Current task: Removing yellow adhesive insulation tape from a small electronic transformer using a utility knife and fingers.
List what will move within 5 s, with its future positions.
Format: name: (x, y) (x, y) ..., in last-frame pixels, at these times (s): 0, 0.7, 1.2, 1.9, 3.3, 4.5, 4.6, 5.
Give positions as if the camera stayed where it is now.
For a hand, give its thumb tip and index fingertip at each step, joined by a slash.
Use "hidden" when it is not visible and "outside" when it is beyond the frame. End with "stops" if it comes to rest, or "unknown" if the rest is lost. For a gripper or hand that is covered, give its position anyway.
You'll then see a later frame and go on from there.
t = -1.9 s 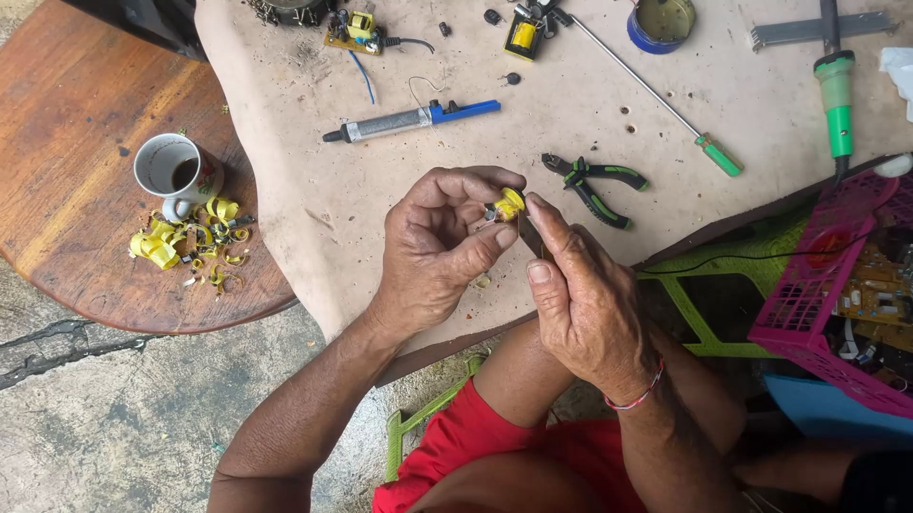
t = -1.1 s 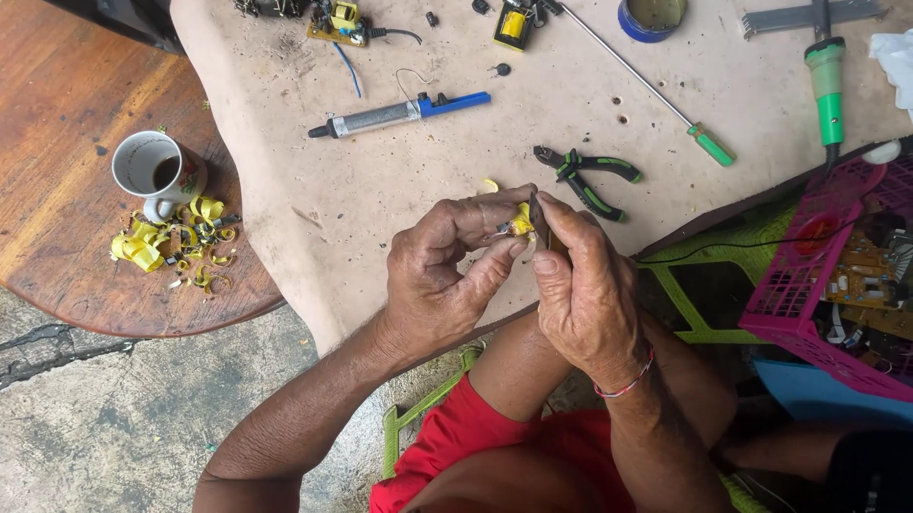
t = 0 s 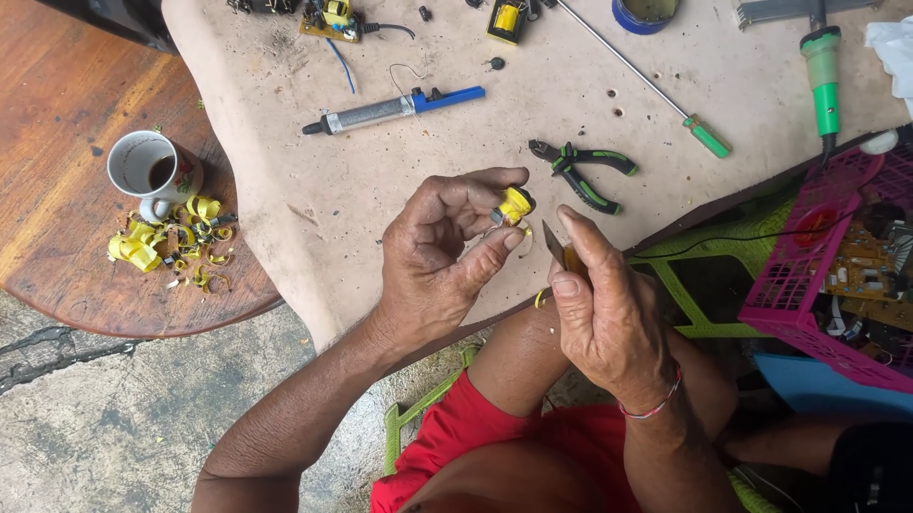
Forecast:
small yellow-taped transformer: (514, 205) (518, 217) (519, 212) (504, 204) (513, 222) (517, 223) (518, 221) (527, 233)
yellow utility knife: (566, 256) (555, 251) (555, 262) (560, 252) (639, 255) (587, 266) (601, 263) (587, 295)
left hand: (518, 242)/(495, 205) (525, 240)/(508, 220) (517, 231)/(510, 208) (496, 214)/(483, 206) (519, 245)/(521, 203) (521, 247)/(517, 202) (522, 246)/(521, 195) (533, 259)/(529, 217)
right hand: (560, 275)/(572, 217) (560, 270)/(554, 217) (564, 286)/(552, 236) (559, 272)/(563, 218) (593, 226)/(609, 218) (589, 286)/(572, 229) (602, 278)/(580, 224) (550, 260)/(552, 260)

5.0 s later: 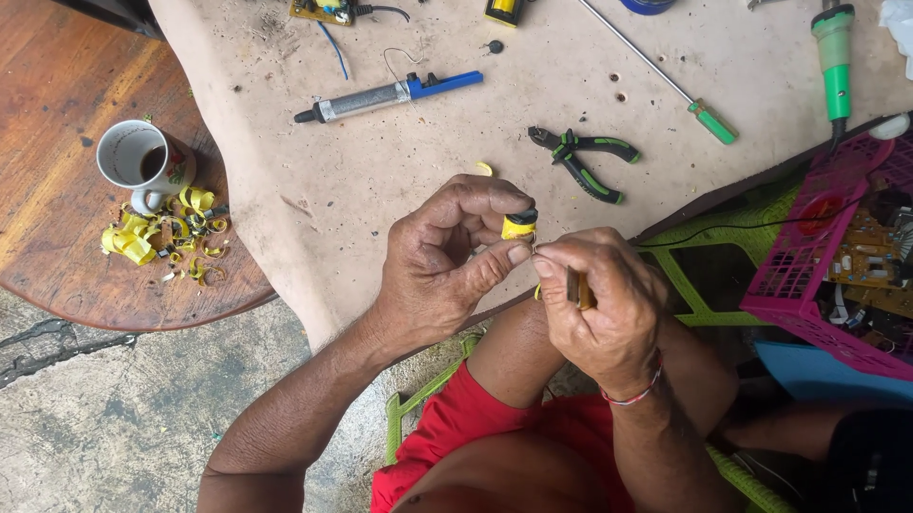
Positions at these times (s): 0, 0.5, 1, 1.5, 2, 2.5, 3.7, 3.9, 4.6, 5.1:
small yellow-taped transformer: (519, 225) (519, 222) (518, 223) (495, 199) (502, 221) (513, 234) (501, 205) (486, 201) (481, 187) (480, 191)
yellow utility knife: (582, 288) (568, 265) (551, 261) (519, 239) (520, 256) (550, 291) (567, 283) (591, 284) (522, 163) (531, 181)
long yellow tape strip: hidden hidden hidden hidden hidden (547, 217) (539, 211) (613, 210) (496, 138) (459, 135)
left hand: (525, 251)/(522, 208) (524, 252)/(519, 201) (525, 250)/(515, 203) (503, 225)/(486, 189) (503, 246)/(487, 220) (515, 260)/(504, 221) (505, 227)/(509, 183) (482, 219)/(504, 178) (478, 203)/(484, 161) (481, 216)/(489, 158)
right hand: (544, 252)/(546, 252) (565, 285)/(556, 229) (551, 276)/(541, 228) (544, 254)/(527, 206) (530, 272)/(548, 212) (578, 278)/(558, 218) (595, 265)/(577, 202) (635, 242)/(620, 181) (517, 182)/(515, 129) (533, 190)/(532, 156)

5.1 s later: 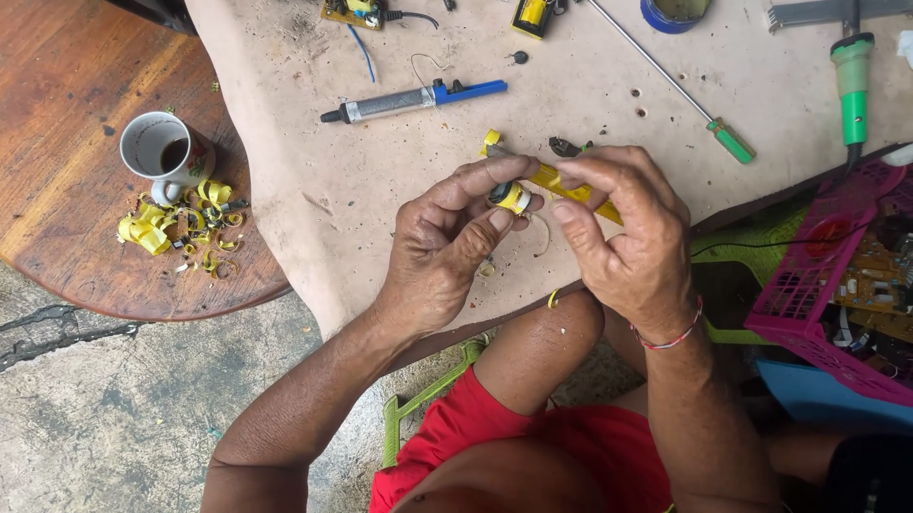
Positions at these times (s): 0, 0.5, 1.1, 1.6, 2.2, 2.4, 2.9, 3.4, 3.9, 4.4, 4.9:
small yellow-taped transformer: (511, 197) (528, 217) (518, 227) (513, 225) (505, 233) (493, 225) (490, 226) (488, 225) (488, 228) (490, 240) (491, 252)
long thin copper wire: hidden hidden (551, 232) (567, 250) (591, 233) (590, 233) (628, 228) (647, 220) (668, 212) (752, 216) (531, 255)
left hand: (511, 221)/(520, 165) (533, 245)/(524, 181) (537, 251)/(531, 198) (536, 248)/(534, 200) (508, 212)/(519, 197) (482, 199)/(512, 202) (489, 223)/(518, 191) (476, 209)/(516, 182) (493, 197)/(517, 176) (475, 187)/(484, 164) (507, 229)/(521, 190)
right hand: (562, 199)/(563, 165) (560, 223)/(557, 221) (608, 235)/(607, 232) (623, 236)/(623, 229) (706, 217)/(707, 216) (723, 218)/(721, 214) (787, 203)/(787, 209) (859, 189)/(840, 208) (900, 192)/(878, 206) (838, 291)/(767, 302) (548, 239)/(554, 243)

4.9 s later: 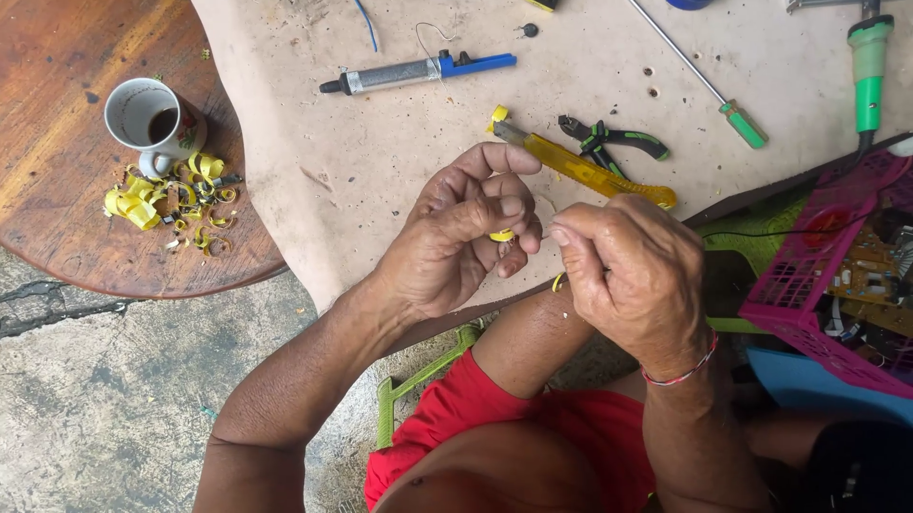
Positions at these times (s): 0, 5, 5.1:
small yellow-taped transformer: (501, 234) (472, 187) (486, 189)
long thin copper wire: (542, 238) (573, 97) (561, 177)
left hand: (518, 210)/(534, 170) (499, 199)/(468, 168) (513, 218)/(470, 163)
right hand: (560, 222)/(566, 227) outside/(644, 4) (625, 152)/(607, 129)

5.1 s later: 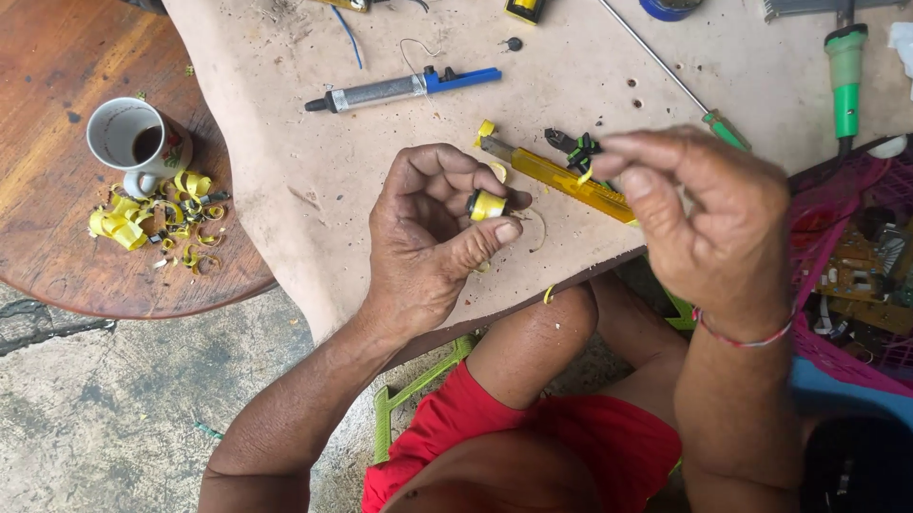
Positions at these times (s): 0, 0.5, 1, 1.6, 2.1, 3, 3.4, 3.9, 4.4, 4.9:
small yellow-taped transformer: (488, 205) (536, 228) (536, 221) (550, 239) (545, 234) (546, 253) (508, 196) (507, 190) (514, 195) (514, 200)
yellow utility knife: (565, 181) (565, 181) (565, 181) (565, 181) (565, 181) (565, 181) (573, 185) (562, 182) (594, 236) (551, 243)
left hand: (516, 234)/(472, 179) (536, 257)/(547, 203) (525, 242)/(533, 195) (539, 258)/(556, 212) (546, 257)/(551, 215) (548, 273)/(566, 230) (513, 226)/(510, 160) (503, 212)/(516, 155) (517, 226)/(519, 167) (513, 223)/(520, 174)
right hand: (627, 167)/(607, 144) (571, 239)/(569, 231) (577, 244)/(573, 229) (571, 241)/(589, 232) (578, 250)/(578, 238) (592, 239)/(578, 230) (594, 194)/(592, 167) (570, 196)/(580, 179) (583, 258)/(590, 187) (559, 266)/(548, 220)

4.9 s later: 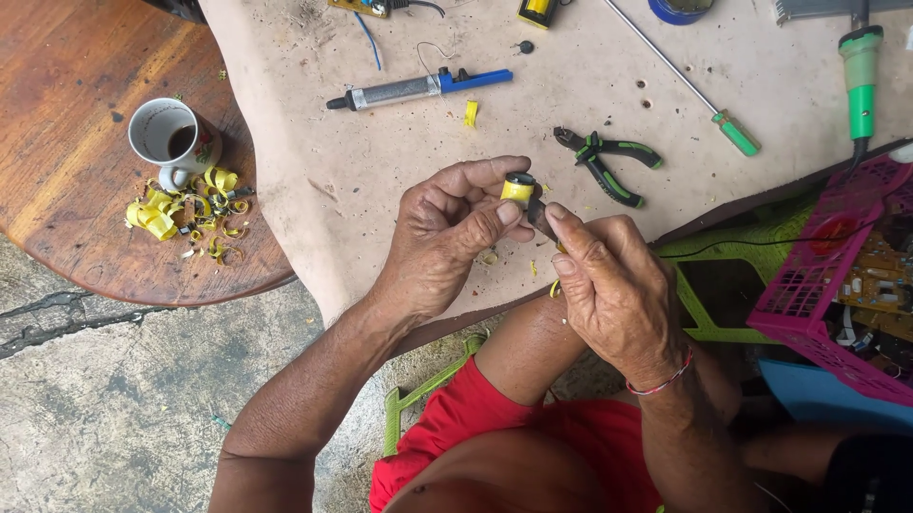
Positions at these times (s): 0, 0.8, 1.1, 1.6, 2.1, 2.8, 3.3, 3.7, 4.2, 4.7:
small yellow-taped transformer: (518, 190) (523, 198) (510, 185) (521, 198) (533, 203) (525, 206) (605, 305) (638, 315) stops
yellow utility knife: (553, 232) (555, 231) (598, 275) (631, 272) (660, 245) (641, 286) (633, 350) (650, 343) (647, 339) (642, 344)
left hand: (517, 211)/(525, 166) (518, 219)/(528, 180) (508, 204)/(512, 163) (524, 222)/(520, 176) (538, 222)/(532, 183) (535, 229)/(526, 184) (601, 330)/(606, 279) (628, 334)/(634, 297) (627, 322)/(636, 297) (633, 324)/(629, 320)
right hand: (562, 256)/(552, 211) (567, 250)/(559, 209) (609, 271)/(598, 222) (631, 296)/(628, 251) (667, 299)/(660, 242) (654, 337)/(643, 285) (636, 369)/(636, 330) (639, 357)/(658, 303) (635, 352)/(650, 302) (634, 357)/(639, 305)

